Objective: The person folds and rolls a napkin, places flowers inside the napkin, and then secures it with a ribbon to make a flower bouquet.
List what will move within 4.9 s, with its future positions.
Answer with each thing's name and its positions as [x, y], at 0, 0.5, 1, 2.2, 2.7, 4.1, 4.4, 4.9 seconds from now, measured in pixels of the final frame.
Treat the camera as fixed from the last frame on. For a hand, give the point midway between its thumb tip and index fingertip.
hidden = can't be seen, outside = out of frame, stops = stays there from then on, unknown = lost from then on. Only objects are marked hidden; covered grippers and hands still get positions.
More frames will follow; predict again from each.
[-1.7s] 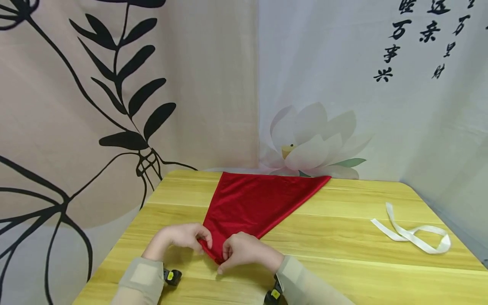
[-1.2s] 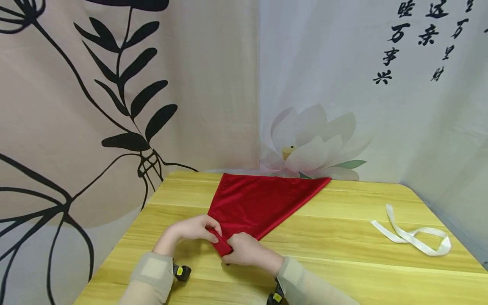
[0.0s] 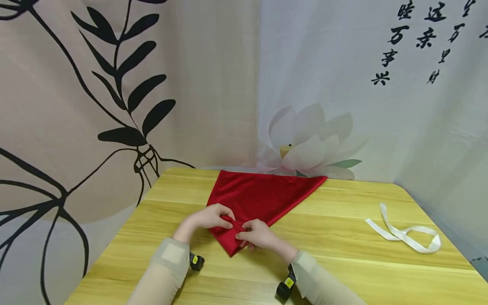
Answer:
left hand: [228, 226] [231, 227] [233, 228] [213, 220] [210, 220] [208, 227] [209, 224] [213, 219]

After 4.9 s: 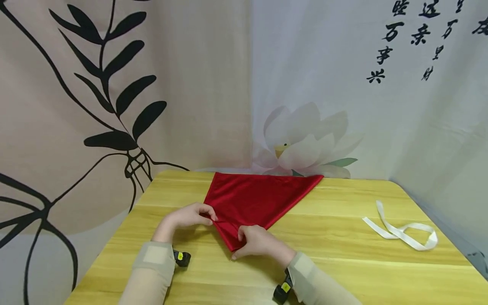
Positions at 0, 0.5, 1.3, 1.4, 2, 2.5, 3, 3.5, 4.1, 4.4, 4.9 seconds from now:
left hand: [209, 223] [214, 216] [226, 204] [227, 203] [232, 203] [233, 202] [235, 216] [235, 220] [237, 220] [238, 222] [240, 224]
right hand: [232, 250] [240, 242] [244, 235] [244, 234] [247, 230] [247, 231] [248, 231] [248, 223] [257, 221] [257, 222] [250, 233]

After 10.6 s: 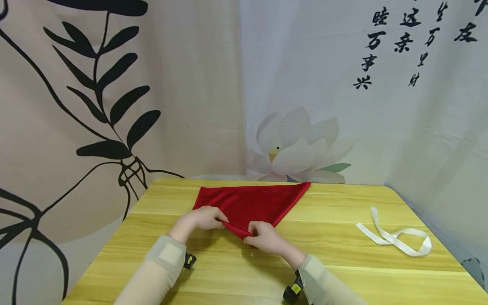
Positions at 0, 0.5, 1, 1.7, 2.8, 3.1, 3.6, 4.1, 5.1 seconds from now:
red satin napkin: [248, 206] [250, 207] [252, 207] [255, 207] stops
left hand: [222, 227] [222, 223] [223, 218] [232, 212] [238, 212] [239, 217] [240, 220] unknown
right hand: [244, 239] [248, 234] [250, 232] [254, 229] [262, 230] [264, 230] [268, 229] [266, 229] [254, 240]

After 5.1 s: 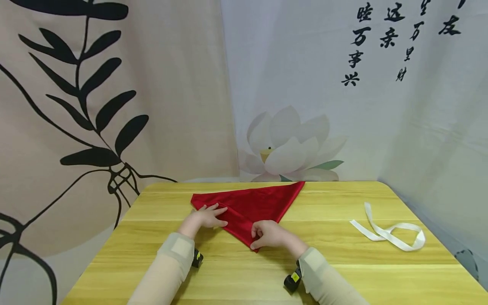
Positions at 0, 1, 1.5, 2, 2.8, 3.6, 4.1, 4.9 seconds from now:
left hand: [222, 215] [234, 226] [237, 229] [237, 225] [233, 225] [225, 221] [224, 219] [221, 219]
right hand: [248, 242] [252, 240] [252, 238] [248, 244] [252, 235] [252, 235] [254, 235] [258, 235]

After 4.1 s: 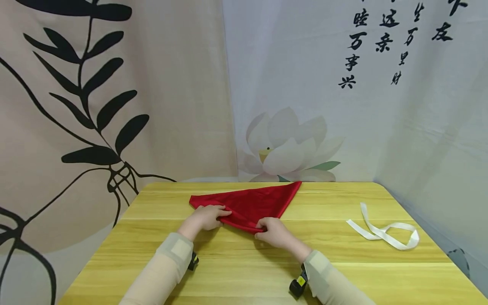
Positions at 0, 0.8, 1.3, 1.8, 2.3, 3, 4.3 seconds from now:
left hand: [222, 218] [220, 218] [216, 218] [207, 212] [210, 206] [218, 200] [203, 193]
right hand: [252, 234] [256, 234] [258, 232] [260, 230] [262, 226] [268, 220] [273, 221]

